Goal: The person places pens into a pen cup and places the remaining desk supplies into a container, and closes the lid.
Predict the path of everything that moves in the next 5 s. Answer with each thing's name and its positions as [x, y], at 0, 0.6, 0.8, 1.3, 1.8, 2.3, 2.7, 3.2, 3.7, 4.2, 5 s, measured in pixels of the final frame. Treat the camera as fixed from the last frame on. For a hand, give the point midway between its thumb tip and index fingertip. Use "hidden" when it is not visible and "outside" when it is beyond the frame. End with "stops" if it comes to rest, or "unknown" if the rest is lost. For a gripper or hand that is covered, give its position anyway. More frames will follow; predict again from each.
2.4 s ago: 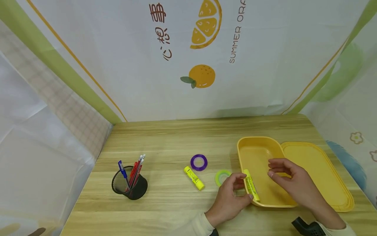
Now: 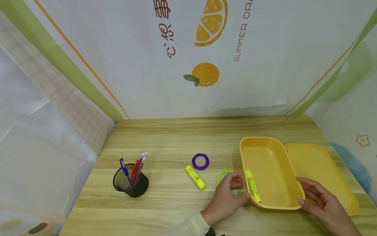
thick yellow glue stick: [196, 177] [196, 177] [196, 177] [198, 179] [193, 177] [194, 176] [193, 176] [192, 173] [193, 173] [194, 172] [203, 170]
left hand: [244, 185] [220, 171] [211, 168] [194, 170] [192, 170] [192, 171] [192, 172] [190, 170] [191, 169] [192, 167] [201, 164]

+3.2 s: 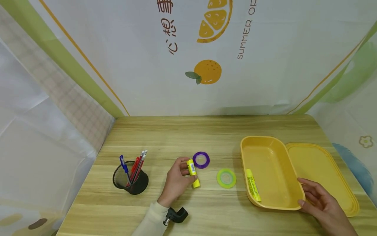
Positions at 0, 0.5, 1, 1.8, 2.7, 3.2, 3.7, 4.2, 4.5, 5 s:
thick yellow glue stick: [193, 173] [194, 173] [195, 172] [205, 170] [226, 165] [247, 169] [258, 173] [269, 176] [272, 182] [279, 186]
left hand: [191, 168] [192, 168] [193, 165] [202, 162] [225, 157] [247, 161] [259, 165] [270, 168] [274, 175] [282, 179]

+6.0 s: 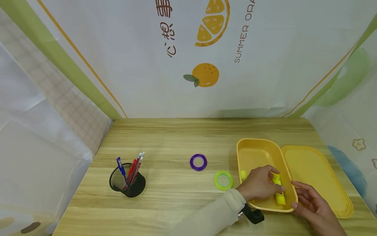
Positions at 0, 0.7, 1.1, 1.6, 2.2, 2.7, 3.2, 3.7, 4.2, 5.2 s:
left hand: [281, 182] [271, 165] [256, 161] [229, 156] [203, 154] [196, 158] [193, 159] [194, 161] stops

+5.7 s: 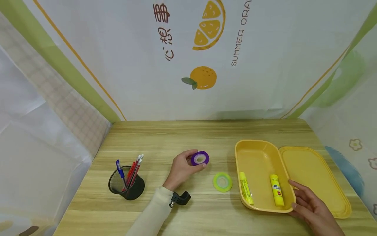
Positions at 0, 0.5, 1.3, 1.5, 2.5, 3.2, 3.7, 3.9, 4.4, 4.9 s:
purple tape roll: [200, 159] [209, 155] [239, 152] [244, 152] [257, 156] [259, 162] [259, 168] [256, 171] stops
left hand: [199, 158] [209, 154] [239, 152] [245, 152] [259, 157] [259, 167] [259, 160] [260, 160] [261, 157] [247, 149]

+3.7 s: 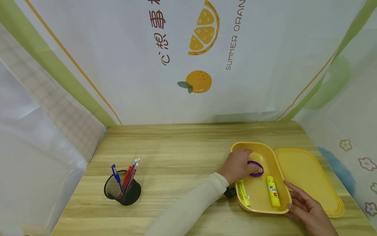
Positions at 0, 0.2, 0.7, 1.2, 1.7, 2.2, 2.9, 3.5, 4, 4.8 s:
green tape roll: [220, 183] [220, 183] [220, 183] [220, 183] [220, 183] [220, 183] [220, 183] [220, 184] [219, 181] [220, 175]
left hand: [254, 161] [255, 161] [256, 159] [242, 151] [229, 157] [222, 166] [220, 182] [220, 185] [220, 182] [220, 178]

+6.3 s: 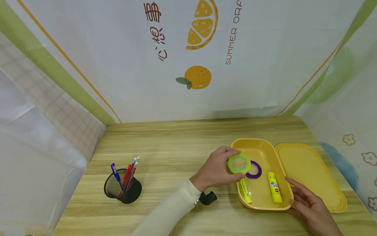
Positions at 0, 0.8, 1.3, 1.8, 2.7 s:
green tape roll: [239, 164] [261, 174] [263, 182] [259, 184] [259, 191]
left hand: [240, 165] [261, 175] [263, 183] [262, 187] [264, 179]

